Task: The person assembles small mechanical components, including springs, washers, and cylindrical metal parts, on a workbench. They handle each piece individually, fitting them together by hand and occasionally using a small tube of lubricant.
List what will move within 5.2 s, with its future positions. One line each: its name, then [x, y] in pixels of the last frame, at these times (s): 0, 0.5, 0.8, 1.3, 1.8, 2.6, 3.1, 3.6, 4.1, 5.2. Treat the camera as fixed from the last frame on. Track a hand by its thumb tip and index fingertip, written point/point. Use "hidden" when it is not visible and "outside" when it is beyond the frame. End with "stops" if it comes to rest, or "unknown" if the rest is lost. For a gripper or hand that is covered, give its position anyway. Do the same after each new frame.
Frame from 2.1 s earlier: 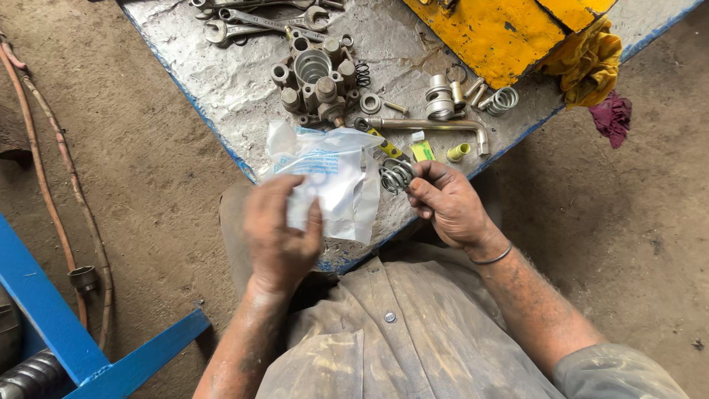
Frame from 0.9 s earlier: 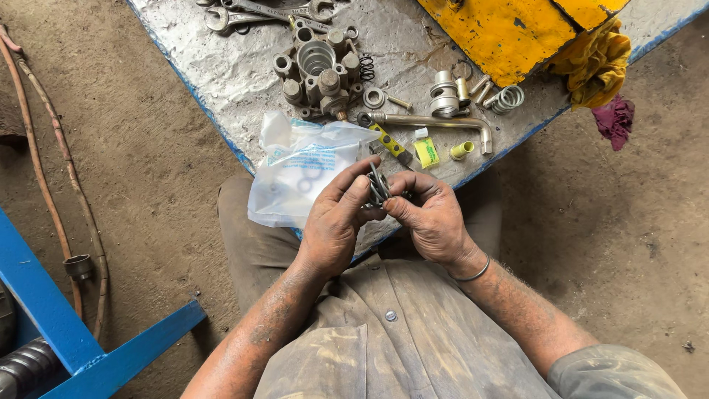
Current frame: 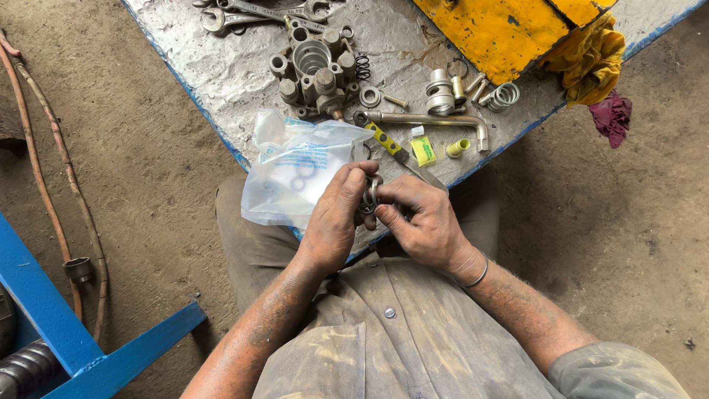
silver coil spring: [371, 194] [379, 200] [376, 191] [379, 190] [383, 189] [394, 179] [381, 186] [379, 192] [370, 185] [376, 190]
left hand: [355, 175]/[376, 171] [364, 187]/[377, 171] [352, 179]/[374, 169] [355, 181]/[376, 172] [368, 190]/[378, 170] [355, 186]/[373, 165] [366, 187]/[380, 172] [363, 190]/[374, 170] [374, 200]/[371, 169] [380, 202]/[381, 169]
right hand: [378, 208]/[378, 197] [378, 224]/[372, 219] [387, 203]/[372, 195] [395, 196]/[381, 196] [394, 200]/[388, 189] [415, 184]/[403, 182] [385, 201]/[396, 179] [397, 195]/[384, 178] [387, 204]/[389, 202] [392, 202]/[396, 191]

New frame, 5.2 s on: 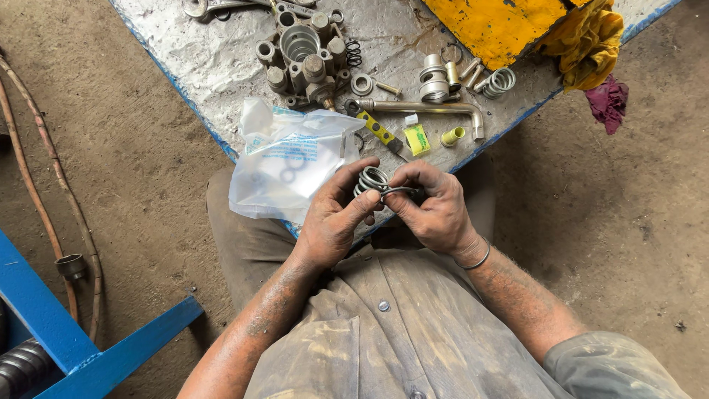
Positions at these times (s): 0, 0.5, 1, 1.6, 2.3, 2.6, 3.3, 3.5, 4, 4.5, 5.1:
silver coil spring: [371, 184] [379, 191] [381, 212] [359, 191] [383, 206] [406, 180] [402, 25] [389, 22] stops
thin dark coil spring: hidden hidden hidden hidden hidden hidden [326, 177] [312, 126] [338, 59] [356, 11] [356, 11]
small metal valve plug: hidden hidden [463, 157] hidden hidden hidden hidden hidden [412, 44] stops
cylindrical aluminium piston: [433, 79] [433, 79] [433, 79] [433, 79] [433, 79] [433, 79] [433, 79] [433, 79] [433, 79] [462, 66] [353, 207]
large black O-ring: [399, 193] [396, 177] [424, 153] [401, 175] stops
black O-ring: hidden hidden [432, 155] [405, 176] stops
left hand: [374, 195]/[376, 162] [379, 204]/[378, 165] [380, 227]/[379, 182] [359, 200]/[359, 174] [375, 205]/[373, 176] [368, 200]/[377, 173] [333, 183]/[338, 156] [319, 136]/[319, 104] [373, 5]/outside [402, 8]/outside [336, 205]/[361, 196]
right hand: [387, 195]/[391, 184] [392, 178]/[386, 175] [438, 147]/[434, 143] [413, 167]/[406, 157] [392, 211]/[377, 192] [411, 186]/[401, 167] [396, 37]/[398, 2] [419, 36]/[425, 31] [457, 35]/[455, 26] [443, 84]/[463, 54] [407, 188]/[409, 168]

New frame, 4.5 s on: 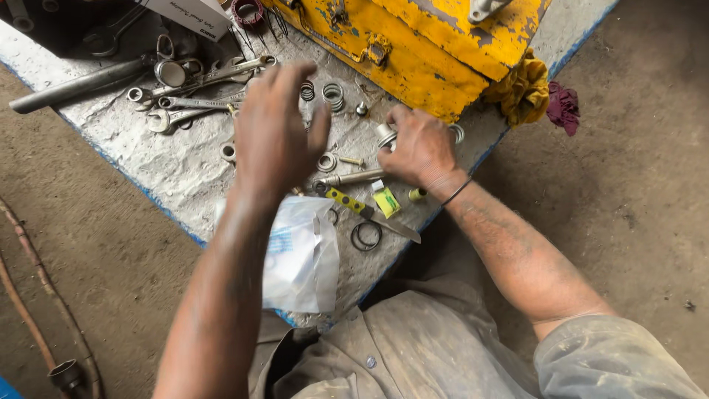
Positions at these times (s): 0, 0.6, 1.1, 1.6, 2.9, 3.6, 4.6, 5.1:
cylindrical aluminium piston: [389, 137] [314, 291] [305, 299] [305, 295] [310, 311] [342, 381] [279, 319] [239, 305]
large black O-ring: [366, 236] [366, 236] [348, 271] [330, 269] [330, 269] [330, 269] [330, 269] [336, 259]
black O-ring: [369, 234] [363, 241] [353, 239] [350, 242] hidden hidden hidden hidden
left hand: [322, 107]/[305, 69] [300, 290]/[326, 269] [284, 295]/[316, 273] [282, 286]/[312, 277] [325, 310]/[326, 276] [327, 364]/[335, 291] [279, 310]/[295, 288] [216, 311]/[236, 271]
right hand: [382, 148]/[392, 119] [368, 249]/[366, 230] [351, 262]/[354, 249] [359, 251]/[360, 248] [332, 313]/[330, 285] [330, 313]/[325, 314] [366, 252]/[365, 242] [339, 266]/[341, 243]

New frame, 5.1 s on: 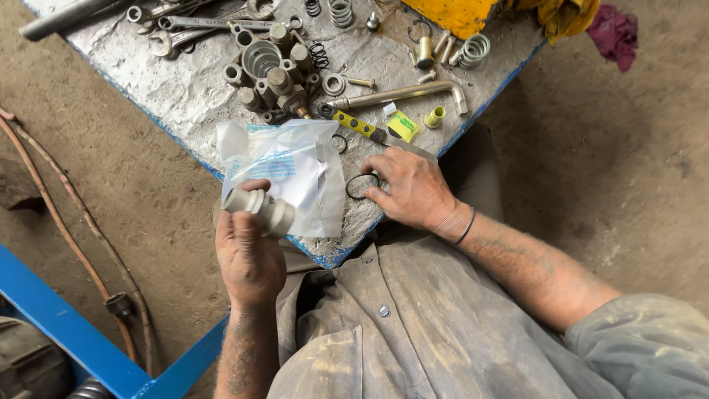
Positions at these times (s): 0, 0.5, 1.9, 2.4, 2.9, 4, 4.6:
clear plastic parts bag: [285, 175] [285, 175] [270, 190] [281, 188] [354, 165] stops
cylindrical aluminium piston: [260, 209] [227, 212] [229, 218] [238, 218] [261, 166] hidden [233, 109]
large black O-ring: [362, 186] hidden [401, 75] stops
small black O-ring: hidden hidden hidden hidden [408, 171] [420, 159] [396, 180]
cast metal valve body: [268, 71] [268, 71] [268, 71] [268, 71] [268, 71] [293, 48] [352, 191]
left hand: [238, 216]/[258, 184] [205, 215]/[224, 191] [196, 211]/[236, 198] [205, 208]/[248, 194] [257, 167]/[246, 149] [286, 54]/[281, 63] [310, 221]/[346, 187]
right hand: [366, 192]/[368, 168] [399, 81]/[408, 78] [303, 187]/[300, 184] [326, 184]/[321, 181] [412, 176]/[413, 172] [433, 158]/[423, 166] [413, 180]/[399, 183]

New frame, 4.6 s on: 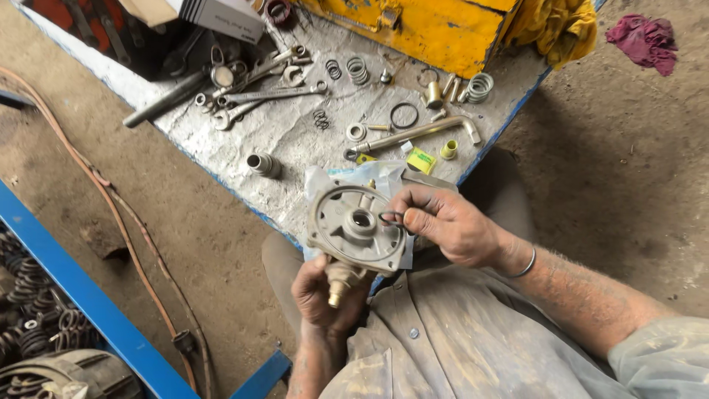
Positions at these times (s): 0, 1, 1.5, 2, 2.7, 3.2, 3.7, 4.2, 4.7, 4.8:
small black O-ring: [391, 218] [381, 235] [387, 231] [399, 225] hidden hidden hidden hidden hidden hidden
cast metal valve body: [354, 231] [369, 244] [372, 236] [384, 230] [391, 226] [391, 227] [393, 228] [392, 224] stops
left hand: [318, 261]/[350, 227] [352, 273]/[374, 252] [357, 258]/[377, 243] [368, 258]/[387, 234] [374, 258]/[390, 229] [374, 258]/[390, 230] [374, 258]/[390, 231] [376, 256]/[390, 226] stops
right hand: [405, 217]/[395, 220] [382, 233]/[388, 229] [394, 239]/[395, 228] [408, 232]/[407, 222] [403, 228]/[400, 218] [406, 229]/[404, 221] [406, 227]/[406, 220] [405, 220]/[410, 217] [406, 214]/[411, 208] [405, 211]/[406, 206]

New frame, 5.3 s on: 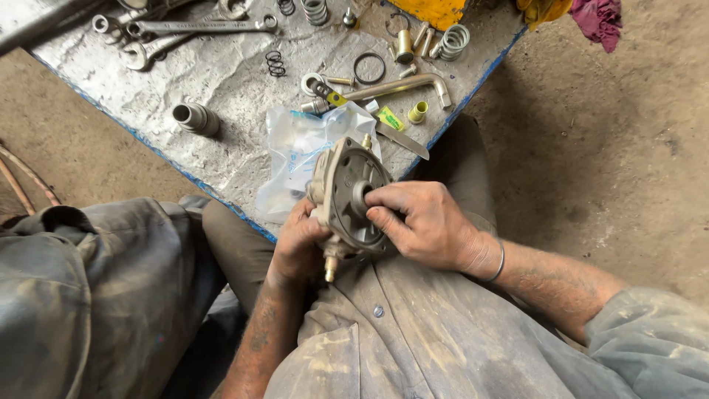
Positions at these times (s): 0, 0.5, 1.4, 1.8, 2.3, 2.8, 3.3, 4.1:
cast metal valve body: [350, 199] [349, 199] [329, 224] [315, 227] [312, 227] [313, 223] [222, 247] [148, 76]
left hand: [321, 227]/[347, 203] [301, 202]/[337, 185] [281, 238]/[328, 211] [310, 207]/[358, 198] [316, 284]/[321, 229] [333, 264]/[322, 244] [164, 283]/[206, 246] [129, 86]/[133, 80]
right hand: [371, 215]/[369, 202] [384, 205]/[387, 192] [379, 182]/[367, 156] [366, 188]/[355, 178] [382, 156]/[355, 171] [378, 169]/[352, 174] [322, 218]/[310, 199] [394, 193]/[401, 191]

